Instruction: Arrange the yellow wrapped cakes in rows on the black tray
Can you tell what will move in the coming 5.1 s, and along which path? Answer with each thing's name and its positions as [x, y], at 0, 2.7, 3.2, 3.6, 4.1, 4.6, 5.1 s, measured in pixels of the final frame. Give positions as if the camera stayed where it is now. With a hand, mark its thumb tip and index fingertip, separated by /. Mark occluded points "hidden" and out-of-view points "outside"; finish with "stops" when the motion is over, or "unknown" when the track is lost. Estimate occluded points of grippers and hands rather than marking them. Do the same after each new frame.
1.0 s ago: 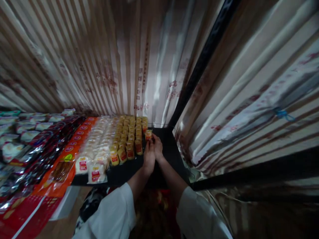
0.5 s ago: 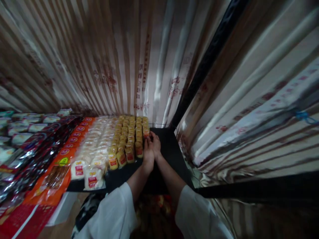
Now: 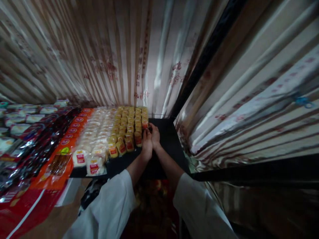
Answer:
yellow wrapped cake: hidden [143, 186] [152, 193] [157, 171] [153, 143] [147, 128] [146, 127]
right hand: [148, 129]/[149, 124] [151, 196]/[149, 186] [155, 208]/[152, 197] [158, 180]/[157, 171] [154, 147]/[155, 142] [148, 133]/[149, 128] [148, 132]/[148, 127]

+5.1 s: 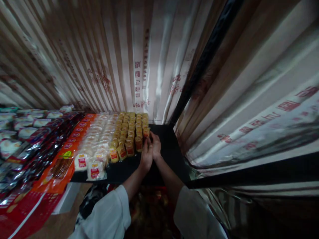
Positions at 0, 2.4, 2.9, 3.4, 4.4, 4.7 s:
yellow wrapped cake: hidden hidden hidden [148, 205] [151, 152] [149, 145]
left hand: [151, 145]/[148, 138] [148, 209]/[152, 209] unknown
right hand: [148, 137]/[148, 133] [151, 198]/[148, 196] unknown

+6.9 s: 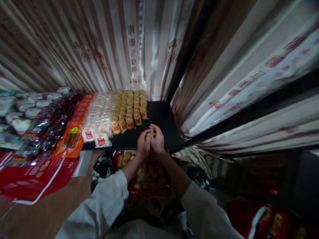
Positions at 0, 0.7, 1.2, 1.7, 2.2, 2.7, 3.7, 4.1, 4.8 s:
yellow wrapped cake: hidden hidden hidden [150, 166] [152, 164] [152, 165] [148, 118] [145, 117] [145, 116]
right hand: [152, 131]/[150, 126] [153, 171]/[151, 170] unknown

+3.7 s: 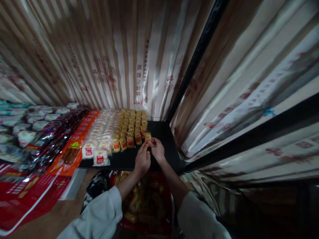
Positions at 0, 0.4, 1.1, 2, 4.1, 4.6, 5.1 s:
yellow wrapped cake: hidden hidden hidden hidden hidden [144, 203] [151, 189]
left hand: [147, 152]/[149, 144] [145, 151]/[147, 141] [142, 151]/[146, 141] [142, 151]/[145, 141] [137, 224]/[140, 218] [135, 211]/[139, 206] [145, 199]/[146, 197]
right hand: [150, 142]/[149, 140] [147, 139]/[147, 137] [146, 139]/[147, 134] [148, 141]/[150, 134] unknown

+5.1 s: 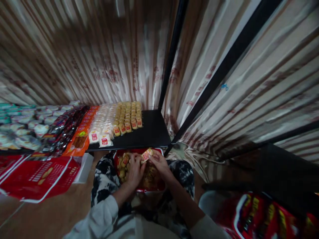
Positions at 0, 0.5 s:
yellow wrapped cake: [147, 155] [146, 146]
left hand: [143, 162]/[144, 161] [143, 156]/[146, 152]
right hand: [148, 155]/[149, 151] [145, 146]/[147, 142]

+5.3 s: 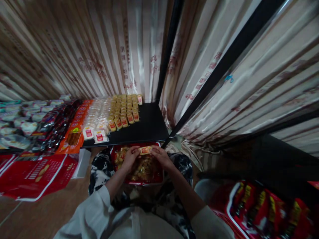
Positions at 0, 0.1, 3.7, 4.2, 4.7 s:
yellow wrapped cake: [145, 151] [146, 148] [140, 102] stops
right hand: [150, 149]/[150, 148] [150, 147]/[150, 145] [150, 158]/[145, 157] [150, 168]/[149, 166] [154, 156]/[152, 157]

